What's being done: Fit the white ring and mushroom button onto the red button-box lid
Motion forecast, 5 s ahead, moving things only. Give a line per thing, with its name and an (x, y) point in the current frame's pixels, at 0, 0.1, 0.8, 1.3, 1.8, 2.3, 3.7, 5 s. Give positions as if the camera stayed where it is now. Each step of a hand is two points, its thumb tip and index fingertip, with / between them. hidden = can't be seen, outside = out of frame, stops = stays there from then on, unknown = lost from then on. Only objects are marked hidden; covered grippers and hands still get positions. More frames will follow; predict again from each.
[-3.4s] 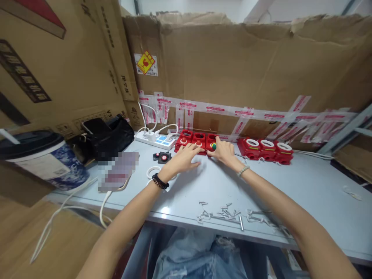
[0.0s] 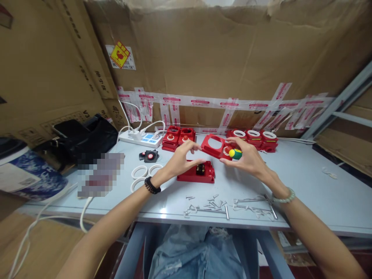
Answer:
red button-box lid: (219, 147) (215, 149) (208, 152) (218, 155) (218, 151) (226, 154) (227, 158) (224, 156)
white plastic ring: (155, 170) (155, 170) (155, 170) (157, 170) (158, 169) (217, 149) (213, 153) (210, 152)
green and yellow screwdriver: (235, 154) (233, 156) (240, 153) (243, 154) (242, 156) (249, 154) (243, 154) (244, 157)
left hand: (205, 160)/(201, 151) (203, 155)/(199, 142) (201, 152)/(203, 137) (201, 160)/(202, 136) (164, 174)/(164, 163) (221, 160)/(217, 137) (218, 169)/(218, 142) (218, 169)/(213, 140)
right hand: (222, 159)/(225, 141) (219, 161)/(221, 143) (223, 155)/(221, 155) (225, 159)/(227, 160) (225, 159)/(226, 158) (232, 158)/(238, 158) (233, 156)/(221, 140) (226, 167)/(223, 136)

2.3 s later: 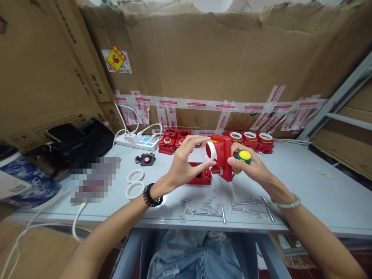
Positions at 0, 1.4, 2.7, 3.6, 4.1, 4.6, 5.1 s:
red button-box lid: (221, 157) (222, 160) (219, 158) (222, 168) (221, 166) (222, 162) (221, 160)
white plastic ring: (211, 152) (204, 155) (201, 155) (203, 159) (205, 158) (203, 158) (202, 158)
green and yellow screwdriver: (244, 157) (238, 156) (238, 159) (234, 161) (237, 160) (239, 162) (240, 162)
left hand: (216, 163)/(212, 139) (212, 172)/(212, 144) (213, 172)/(208, 143) (209, 173)/(216, 158) (211, 170)/(212, 150) (209, 168)/(208, 148) (209, 167)/(208, 148)
right hand: (227, 160)/(233, 160) (228, 159)/(217, 142) (221, 169)/(218, 138) (227, 164)/(218, 167) (227, 170)/(223, 166) (222, 179)/(214, 148) (219, 180)/(216, 146)

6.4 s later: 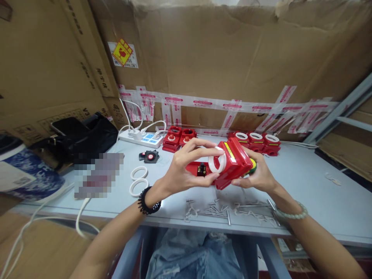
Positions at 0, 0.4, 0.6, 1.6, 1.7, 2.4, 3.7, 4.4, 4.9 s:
red button-box lid: (232, 163) (232, 164) (233, 164) (234, 170) (234, 170) (219, 156) (223, 156) (227, 165) (231, 174)
white plastic ring: (217, 161) (217, 161) (217, 160) (221, 162) (221, 163) (198, 157) (198, 149) (212, 160) (214, 170)
green and yellow screwdriver: (252, 165) (251, 167) (251, 167) (251, 166) (251, 166) (237, 159) (242, 161) (242, 172) (246, 179)
left hand: (217, 173)/(223, 154) (215, 172)/(225, 160) (217, 173)/(225, 159) (216, 174)/(233, 165) (215, 173)/(232, 163) (200, 156)/(205, 153) (195, 151)/(192, 154) (214, 174)/(218, 148) (218, 188)/(219, 158)
right hand: (229, 184)/(225, 149) (228, 183)/(223, 151) (229, 183)/(223, 151) (237, 179)/(229, 165) (236, 179)/(231, 166) (218, 166)/(221, 146) (221, 169)/(225, 144) (217, 179)/(226, 150) (219, 190)/(229, 153)

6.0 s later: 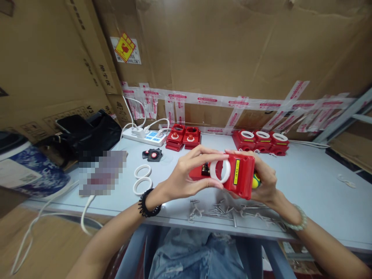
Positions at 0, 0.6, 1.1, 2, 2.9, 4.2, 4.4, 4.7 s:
red button-box lid: (238, 174) (244, 175) (247, 168) (246, 173) (243, 174) (244, 174) (242, 166) (241, 164)
white plastic ring: (220, 170) (227, 171) (228, 164) (226, 166) (225, 168) (231, 162) (227, 159) (225, 156)
green and yellow screwdriver: (255, 181) (262, 179) (268, 177) (264, 180) (263, 182) (263, 169) (261, 175) (260, 173)
left hand: (225, 193)/(230, 157) (231, 195)/(238, 156) (233, 179)/(229, 145) (234, 185)/(234, 151) (230, 188)/(235, 152) (236, 185)/(244, 148) (235, 174)/(234, 145) (232, 161)/(229, 146)
right hand: (226, 189)/(237, 153) (234, 195)/(238, 156) (230, 186)/(246, 153) (230, 186)/(247, 153) (234, 183)/(249, 153) (251, 178)/(236, 165) (234, 183)/(237, 154) (229, 179)/(242, 146)

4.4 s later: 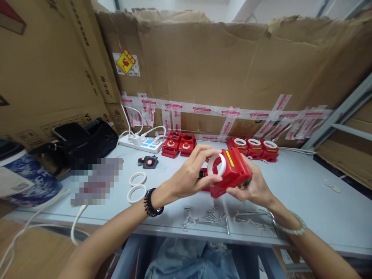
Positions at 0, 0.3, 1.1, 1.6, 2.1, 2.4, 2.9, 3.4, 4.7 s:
red button-box lid: (231, 172) (230, 170) (211, 174) (215, 170) (228, 168) (221, 175) (223, 172) stops
white plastic ring: (216, 166) (215, 163) (203, 171) (206, 162) (213, 163) (210, 168) (210, 167) (211, 166) (212, 163)
green and yellow screwdriver: (247, 181) (246, 178) (227, 189) (232, 179) (243, 177) (238, 182) (239, 180) (240, 176) (239, 170)
left hand: (223, 180)/(222, 153) (220, 167)/(218, 154) (204, 155)/(201, 169) (201, 156)/(208, 159) (212, 172)/(214, 153) (211, 167)/(207, 169) (214, 172)/(211, 166) (212, 188)/(220, 153) (214, 182)/(221, 153)
right hand: (223, 188)/(226, 161) (220, 185)/(230, 154) (218, 180)/(214, 169) (216, 177)/(222, 153) (220, 182)/(230, 152) (217, 185)/(226, 157) (218, 183)/(224, 156) (222, 184)/(222, 164) (222, 176)/(221, 161)

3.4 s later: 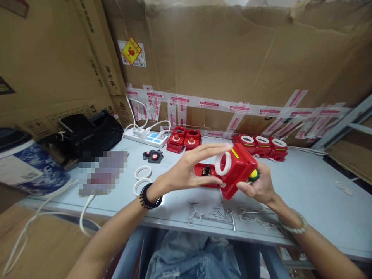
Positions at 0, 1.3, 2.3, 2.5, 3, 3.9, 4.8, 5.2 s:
red button-box lid: (237, 169) (234, 167) (232, 168) (233, 168) (234, 173) (241, 181) stops
white plastic ring: (223, 163) (224, 160) (222, 161) (224, 162) (225, 164) (232, 174) (230, 171) (232, 172)
green and yellow screwdriver: (253, 174) (251, 169) (250, 171) (249, 170) (251, 170) (257, 174) (258, 172) (259, 170)
left hand: (223, 186)/(235, 150) (225, 180)/(234, 150) (223, 173)/(228, 150) (222, 176)/(234, 152) (221, 174)/(236, 160) (222, 179)/(241, 174) (227, 181)/(239, 160) (227, 181)/(243, 160)
right hand: (233, 182)/(232, 162) (233, 174)/(231, 159) (231, 177)/(229, 156) (231, 175)/(228, 155) (238, 173)/(230, 166) (248, 183)/(231, 171) (245, 181)/(234, 172) (251, 176)/(231, 169)

